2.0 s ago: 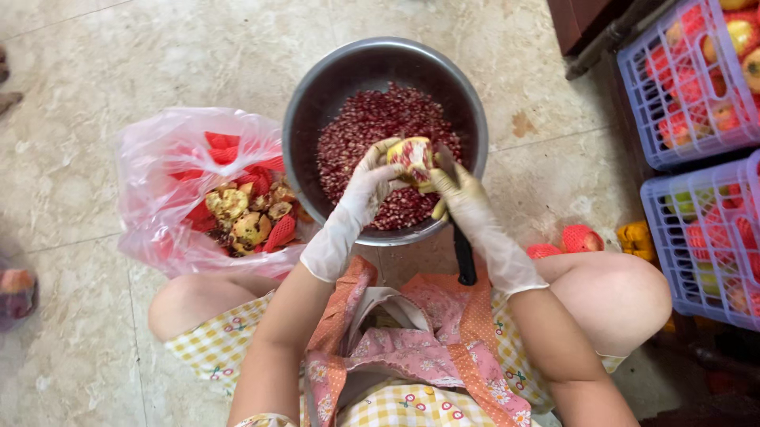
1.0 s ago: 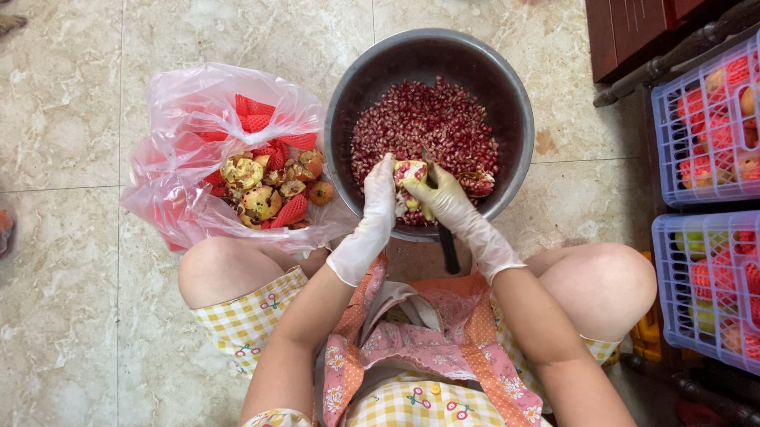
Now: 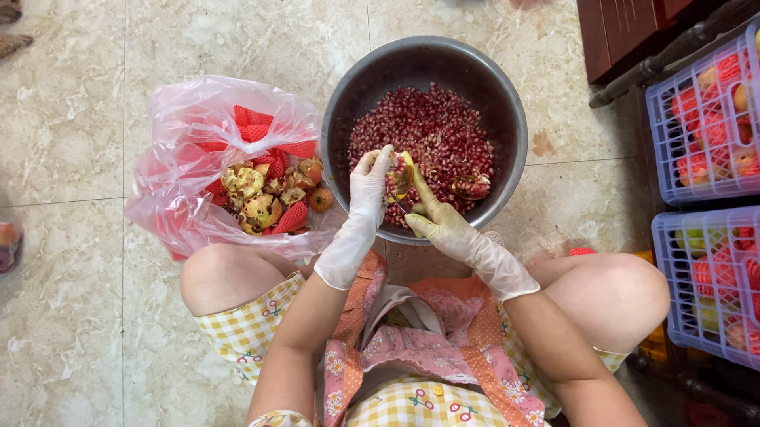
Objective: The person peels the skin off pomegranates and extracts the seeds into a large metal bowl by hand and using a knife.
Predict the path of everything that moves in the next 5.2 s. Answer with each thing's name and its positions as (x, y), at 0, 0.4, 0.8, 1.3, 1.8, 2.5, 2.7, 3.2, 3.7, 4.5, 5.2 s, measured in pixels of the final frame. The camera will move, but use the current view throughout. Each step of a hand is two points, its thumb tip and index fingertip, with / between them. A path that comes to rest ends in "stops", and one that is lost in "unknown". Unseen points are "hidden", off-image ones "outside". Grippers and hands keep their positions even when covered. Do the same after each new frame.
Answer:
black-handled knife: (442, 225) (440, 225) (440, 222) (441, 224) (440, 223) (457, 225) (459, 228) (457, 225) (454, 227) stops
yellow-skinned pomegranate chunk: (399, 176) (399, 180) (397, 181) (395, 183) (400, 186) (420, 167) (415, 167) (415, 166) (414, 170) (418, 172) (416, 165)
left hand: (386, 150)/(389, 154) (383, 153)/(390, 158) (379, 155)/(388, 164) (382, 158)/(390, 169) (386, 161)/(395, 167) (421, 172)/(419, 155) (417, 175)/(415, 155) (407, 168)/(411, 160) (421, 172)/(415, 164) (427, 176)/(415, 171) (412, 172)/(409, 157)
right hand: (407, 220)/(419, 165) (402, 212)/(414, 166) (404, 208)/(412, 167) (410, 211)/(414, 166) (413, 185)/(413, 158) (442, 186)/(430, 162) (440, 190)/(434, 162) (449, 178)/(431, 172) (445, 178)/(438, 186) (439, 180)/(431, 181) (439, 185)/(433, 165)

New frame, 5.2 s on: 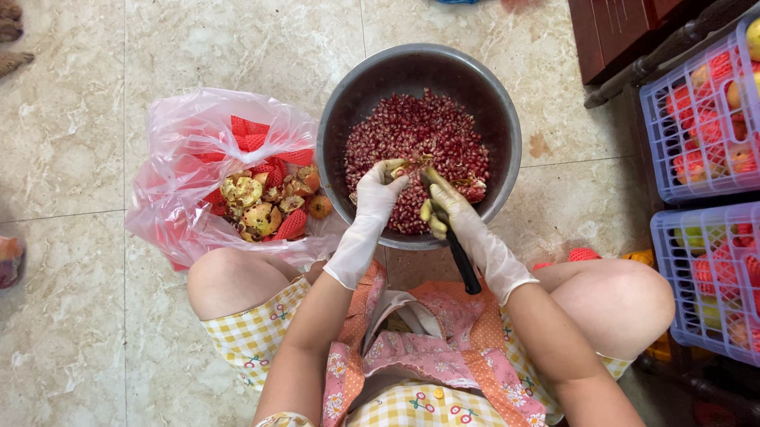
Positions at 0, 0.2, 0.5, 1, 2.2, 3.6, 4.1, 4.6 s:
right hand: (436, 188)/(429, 169) (428, 190)/(426, 169) (429, 191)/(424, 171) (432, 188)/(423, 173) (425, 196)/(421, 171) (431, 189)/(415, 180) (421, 193)/(418, 175) (415, 199)/(417, 177)

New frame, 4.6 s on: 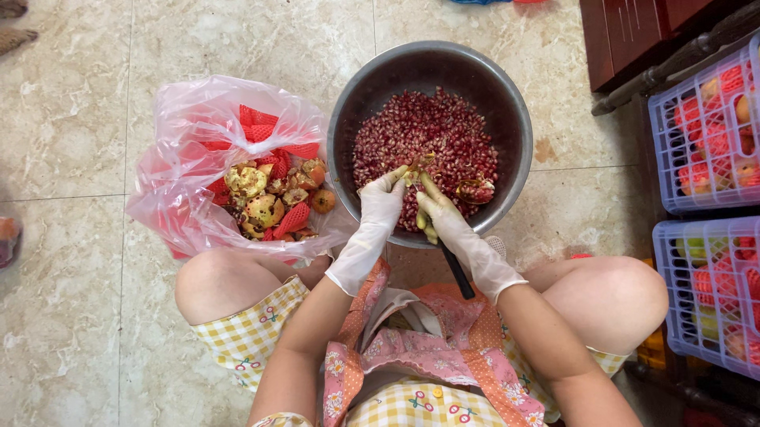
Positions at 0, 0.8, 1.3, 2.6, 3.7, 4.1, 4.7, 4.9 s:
black-handled knife: (442, 242) (447, 239) (456, 222) (455, 237) (409, 200) (408, 203) (409, 191) (406, 186)
yellow-skinned pomegranate chunk: (413, 171) (405, 176) (261, 168) hidden hidden hidden hidden hidden
pomegranate piece with orange-yellow rind: (364, 192) (364, 192) (364, 192) (414, 169) (396, 163) (396, 160) (395, 151) (404, 146)
left hand: (405, 179)/(406, 167) (400, 179)/(401, 168) (272, 167)/(266, 160) (417, 165)/(413, 157) (379, 146)/(402, 147) (383, 145)/(406, 143) (378, 139)/(403, 139) (381, 131)/(403, 135)
right hand: (420, 197)/(423, 175) (429, 191)/(426, 175) (449, 171)/(440, 157) (449, 184)/(431, 201) (416, 223)/(439, 183) (409, 221)/(403, 220) (415, 213)/(411, 210) (415, 206)/(414, 195)

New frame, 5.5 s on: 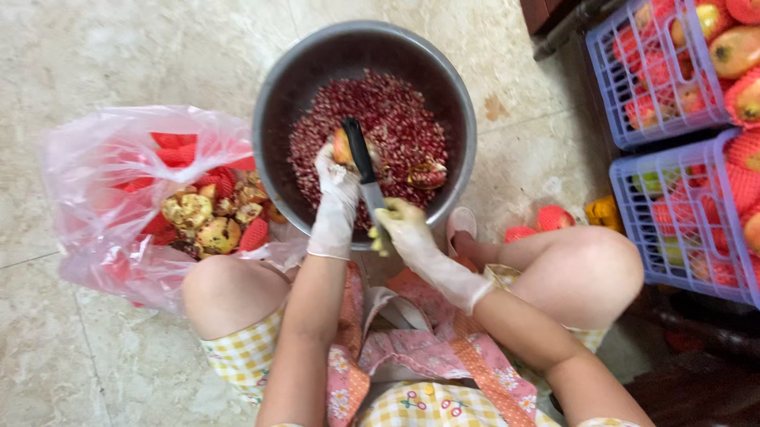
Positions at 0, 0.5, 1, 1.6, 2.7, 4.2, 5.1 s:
black-handled knife: (368, 185) (385, 174) (405, 157) (383, 178) (404, 168) (415, 172) (415, 172)
pomegranate piece with orange-yellow rind: (350, 147) (352, 140) (353, 139) (355, 141) (349, 143) (339, 164) (291, 171)
left hand: (333, 140)/(353, 131) (340, 143)/(351, 132) (340, 141)/(356, 129) (343, 132)/(355, 129) (338, 135)/(334, 138) (351, 154)/(344, 142) (290, 144)/(290, 143)
right hand: (378, 205)/(375, 195) (393, 193)/(387, 190) (396, 197)/(392, 191) (395, 195)/(389, 196) (411, 183)/(407, 179) (424, 140)/(424, 135) (554, 100)/(565, 89)

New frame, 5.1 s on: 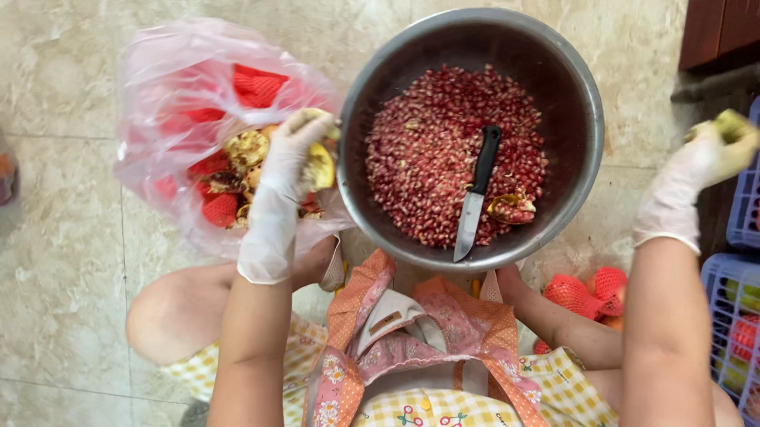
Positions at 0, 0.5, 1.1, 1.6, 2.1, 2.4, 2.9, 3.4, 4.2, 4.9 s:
black-handled knife: (476, 192) (485, 195) (574, 193) (542, 211) (549, 214) (552, 220) (546, 223) (550, 228) (493, 212) (586, 254)
pomegranate piece with orange-yellow rind: (318, 164) (241, 153) (233, 180) stops
left hand: (326, 122)/(327, 120) (250, 146)/(241, 149) (390, 150)/(390, 152) (342, 190)/(338, 181) (376, 192)/(379, 187) (447, 186)/(451, 182) (447, 198)/(456, 181) (439, 180)/(437, 180) (382, 192)/(385, 184) (417, 198)/(419, 190)
right hand: (701, 126)/(726, 118) (466, 200)/(504, 168) (550, 217)/(570, 181) (527, 234)/(548, 197) (533, 233)/(552, 201) (539, 241)/(556, 210) (534, 245)/(549, 214) (539, 248)/(552, 217) (483, 232)/(495, 201) (573, 255)/(591, 244)

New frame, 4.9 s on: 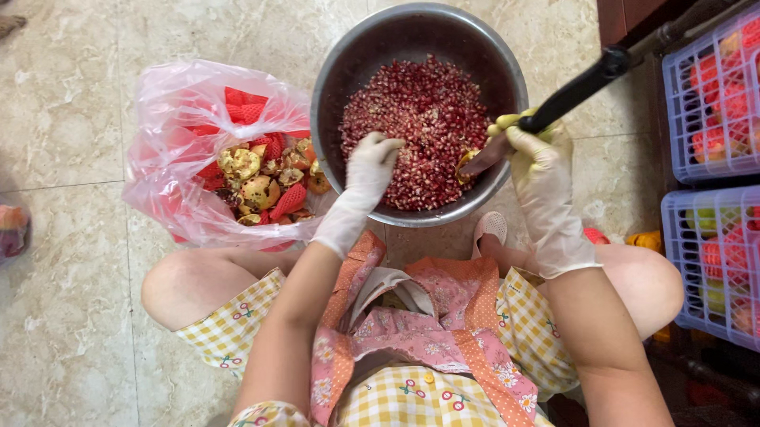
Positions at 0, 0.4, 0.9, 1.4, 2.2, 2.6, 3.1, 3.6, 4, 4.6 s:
black-handled knife: (522, 128) (534, 137) (524, 144) (578, 125) (556, 144) (540, 147) (461, 160) (440, 162) (440, 159) (451, 158)
pomegranate wedge with red seeds: (467, 166) (467, 166) (467, 166) (467, 166) (476, 158) (476, 160) (428, 161) (409, 155) (410, 158) (415, 158)
left hand: (399, 152)/(401, 145) (387, 144)/(387, 145) (370, 140)/(366, 140) (280, 164)/(260, 139) (467, 177)/(464, 150) (472, 181)/(466, 154) (430, 175)/(433, 154) (416, 169)/(411, 148) stops
right hand: (513, 131)/(523, 117) (520, 145)/(528, 130) (508, 152)/(517, 136) (558, 122)/(584, 111) (539, 149)/(552, 110) (513, 137)/(516, 130) (437, 162)/(437, 149) (417, 153)/(416, 146) (420, 151)/(415, 147) (424, 152)/(425, 144)

